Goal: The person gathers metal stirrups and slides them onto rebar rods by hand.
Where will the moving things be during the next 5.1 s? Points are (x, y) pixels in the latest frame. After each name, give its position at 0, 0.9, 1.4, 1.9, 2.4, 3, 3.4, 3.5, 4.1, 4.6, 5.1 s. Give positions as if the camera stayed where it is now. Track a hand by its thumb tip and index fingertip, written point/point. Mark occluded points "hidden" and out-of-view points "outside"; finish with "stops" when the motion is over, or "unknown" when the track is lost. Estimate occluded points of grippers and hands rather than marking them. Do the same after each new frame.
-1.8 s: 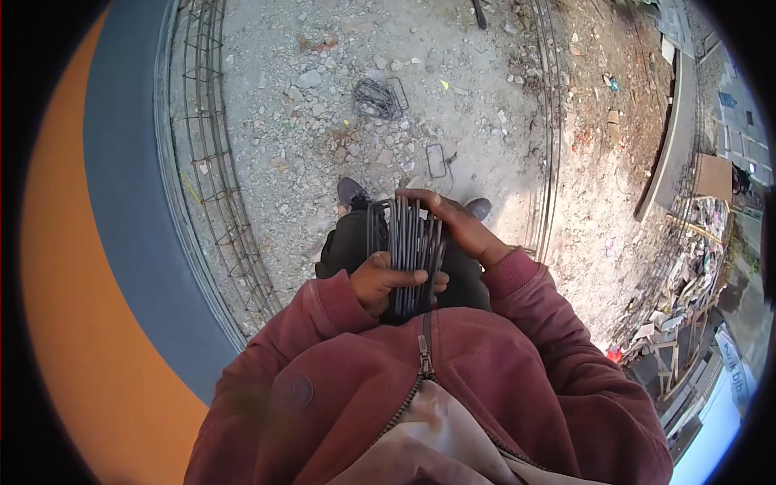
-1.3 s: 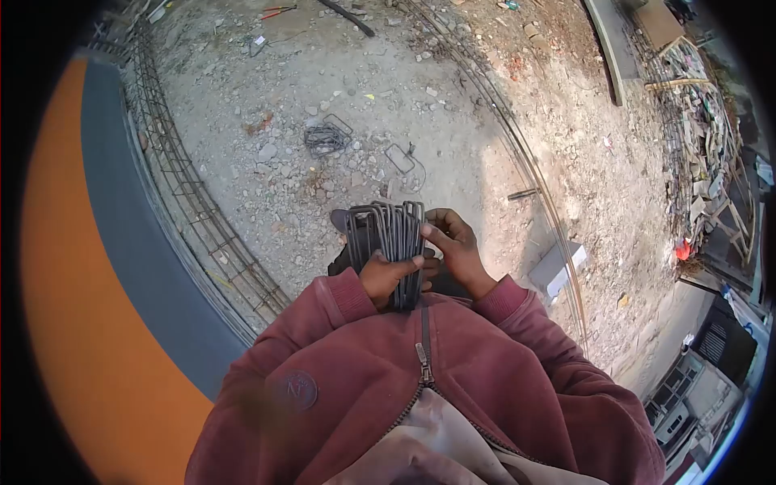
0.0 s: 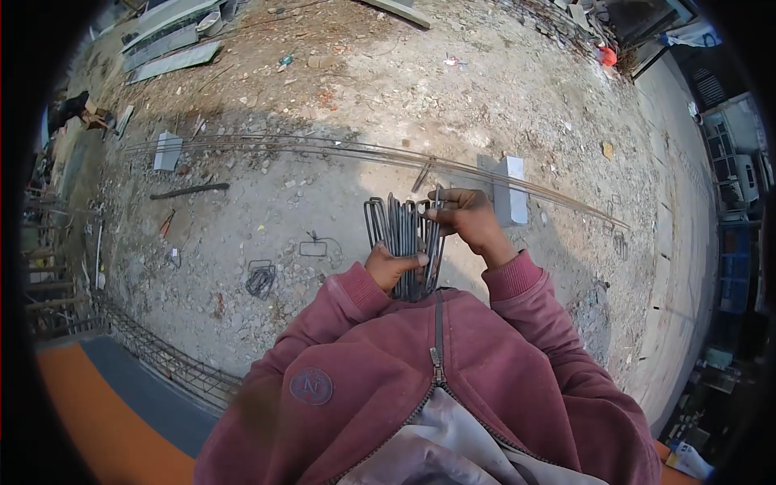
bundle of rectangular metal stirrups: (405, 240) (475, 204) (613, 252) (652, 283) (674, 251) (682, 242) (669, 226) (662, 226) (633, 228) (635, 227) (629, 222)
left hand: (424, 260)/(423, 249) (491, 223)/(493, 214) (616, 272)/(614, 266) (652, 295)/(650, 297) (675, 260)/(672, 268) (686, 252)/(682, 260) (674, 234)/(673, 239) (667, 232)/(666, 236) (640, 241)/(634, 242) stops
right hand: (433, 212)/(431, 200) (555, 237)/(551, 226) (625, 252)/(626, 246) (665, 294)/(662, 297) (674, 262)/(676, 267) (683, 251)/(682, 253) (674, 233)/(672, 232) (667, 231)/(666, 231) (633, 231)/(635, 233) (635, 230)/(637, 231) (630, 225)/(632, 224)

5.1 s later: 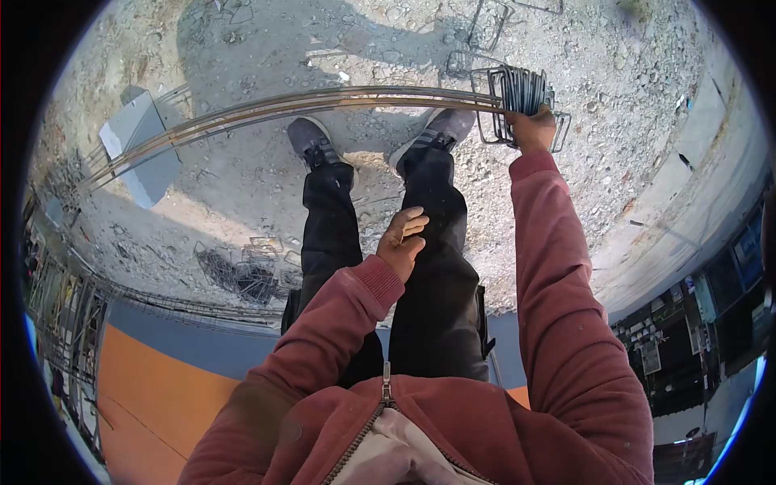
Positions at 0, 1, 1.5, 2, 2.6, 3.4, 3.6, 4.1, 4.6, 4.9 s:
bundle of rectangular metal stirrups: (518, 96) (501, 94) (510, 99) (512, 105) (479, 110) (380, 110) (334, 109) (184, 142) (147, 155) (135, 153)
long steel rebar rods: (200, 126) (200, 126) (200, 126) (200, 126) (200, 126) (200, 126) (200, 126) (200, 126) (122, 161) (126, 160)
left hand: (421, 243)/(421, 210) (428, 195)/(434, 166) (513, 106)/(503, 104) (520, 109)/(513, 106) (477, 100)/(467, 95) (382, 113)/(380, 108) (342, 115)/(338, 111) (192, 158)/(193, 150) (152, 174)/(155, 165) (137, 171)/(142, 162)
right hand: (507, 114)/(534, 105) (492, 116)/(509, 110) (493, 124)/(510, 126) (534, 124)/(525, 125) (532, 118)/(523, 117) (409, 120)/(405, 124) (351, 134)/(353, 126) (191, 170)/(188, 161) (147, 167)/(150, 152) (160, 158)/(161, 138)

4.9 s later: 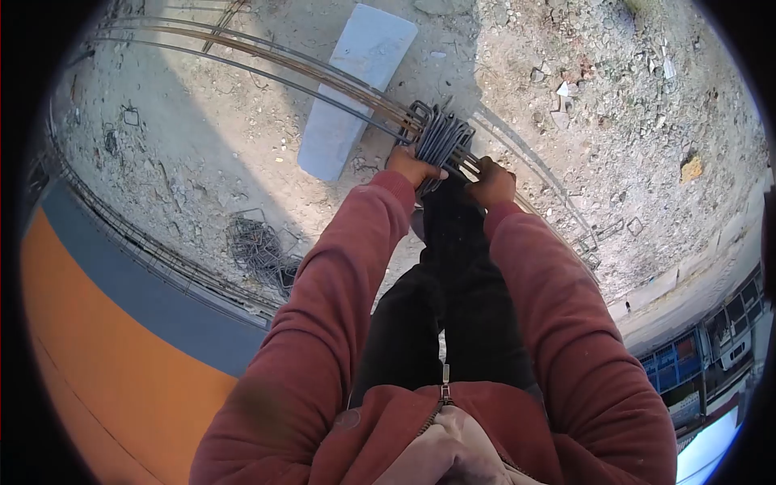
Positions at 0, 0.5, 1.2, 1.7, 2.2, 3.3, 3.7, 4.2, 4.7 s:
bundle of rectangular metal stirrups: (439, 139) (393, 103) (193, 41) (161, 36) (121, 28) hidden hidden hidden hidden
long steel rebar rods: (315, 73) (286, 80) (303, 44) hidden hidden hidden hidden hidden hidden
left hand: (442, 176)/(432, 155) (387, 137)/(379, 116) (192, 53)/(193, 45) (156, 57)/(160, 50) (117, 42)/(120, 38) unknown
right hand: (471, 190)/(483, 169) (479, 196)/(486, 185) (456, 193)/(488, 163) (314, 258)/(334, 244) (142, 200)/(157, 188) unknown

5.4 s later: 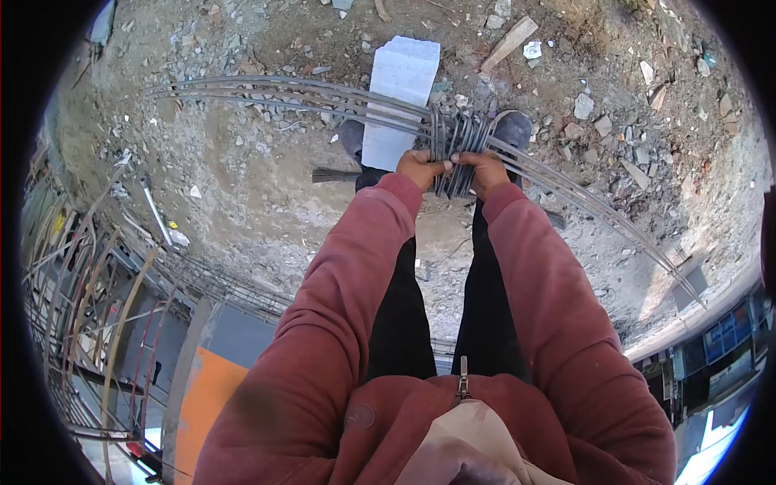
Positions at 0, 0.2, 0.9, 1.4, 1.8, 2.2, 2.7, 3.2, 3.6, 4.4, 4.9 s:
bundle of rectangular metal stirrups: (460, 148) (452, 148) (451, 143) (478, 156) (497, 156) (483, 149) (459, 141) (454, 155) (451, 139) (436, 135) (440, 136)
single rectangular metal stirrup: hidden hidden hidden (425, 132) (440, 135) (418, 115) (421, 121) (277, 98) (231, 76) (193, 78) (198, 79)
single rectangular metal stirrup: hidden hidden hidden (429, 132) (443, 135) (423, 115) (426, 121) (283, 97) (237, 74) (223, 75) (223, 75)
single rectangular metal stirrup: hidden hidden hidden (426, 132) (442, 135) (428, 116) (425, 122) (266, 100) (223, 79) (222, 86) (222, 86)
left hand: (450, 167)/(450, 160) (439, 163)/(440, 156) (429, 162)/(431, 155) (434, 155)/(434, 153) (452, 148)/(452, 148) (421, 135)/(421, 132) (421, 137)/(421, 138) (280, 114)/(281, 114) (231, 92)/(231, 87) (186, 90)/(182, 85) (206, 106)/(205, 107)
right hand: (456, 157)/(460, 152) (447, 156)/(449, 150) (442, 149)/(445, 144) (472, 151)/(480, 150) (485, 162)/(493, 159) (470, 149)/(478, 145) (448, 138)/(454, 139) (449, 149)/(453, 148) (450, 135)/(453, 135) (442, 130)/(445, 134) (444, 133)/(445, 136)

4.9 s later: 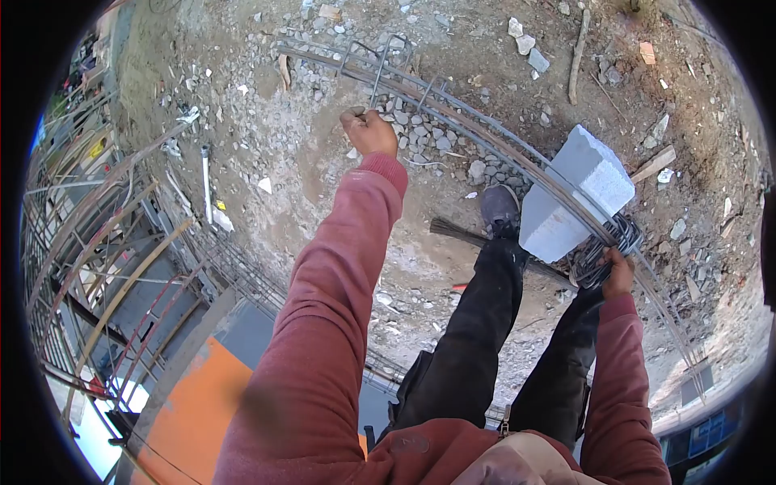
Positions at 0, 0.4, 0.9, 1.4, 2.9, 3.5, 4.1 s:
single rectangular metal stirrup: (358, 61) (358, 61) (358, 61) (358, 61) (370, 71) (373, 72) (332, 75)
single rectangular metal stirrup: (390, 70) (390, 70) (390, 70) (390, 70) (390, 70) (406, 97) (419, 109)
single rectangular metal stirrup: (430, 95) (430, 95) (430, 95) (422, 109) (474, 133) stops
left hand: (373, 107)/(367, 106) (471, 141)/(468, 137) (467, 146)/(459, 143) (423, 113)/(420, 107) (399, 83)/(392, 71) (408, 76)/(400, 59) (346, 61)/(337, 58)

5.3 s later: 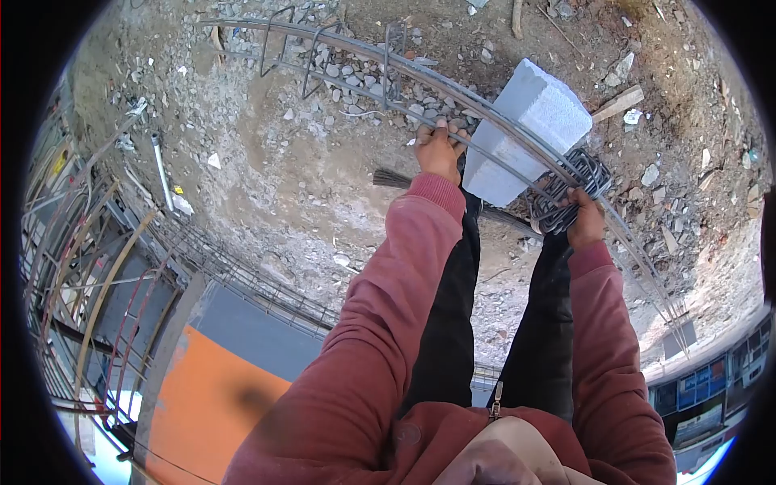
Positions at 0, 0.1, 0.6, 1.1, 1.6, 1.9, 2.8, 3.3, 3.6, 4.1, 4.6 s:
bundle of rectangular metal stirrups: (571, 192) (570, 195) (570, 198) (576, 200) (585, 195) (592, 200) (603, 208) (612, 216) (631, 243) stops
long steel rebar rods: (618, 228) (617, 232) (612, 230) (609, 228) (611, 228) (613, 238) (613, 238) (613, 238) (613, 238) (613, 238) (638, 249)
left hand: (443, 123)/(444, 122) (437, 133)/(436, 132) (485, 129)/(482, 108) (515, 120)/(512, 110) (519, 136)/(523, 120) (547, 216)/(557, 205) (567, 196)/(559, 192) (597, 244)/(603, 226) (601, 257)/(613, 236) (570, 316)/(576, 301) (633, 290)/(629, 283)
right hand: (574, 192)/(574, 191) (573, 196)/(573, 195) (571, 200)/(571, 201) (576, 198)/(576, 199) (584, 193)/(585, 195) (581, 199)/(586, 197) (596, 211)/(594, 211) (611, 232)/(612, 231) (625, 250)/(624, 247) (629, 254)/(630, 249) (663, 283)/(665, 277)

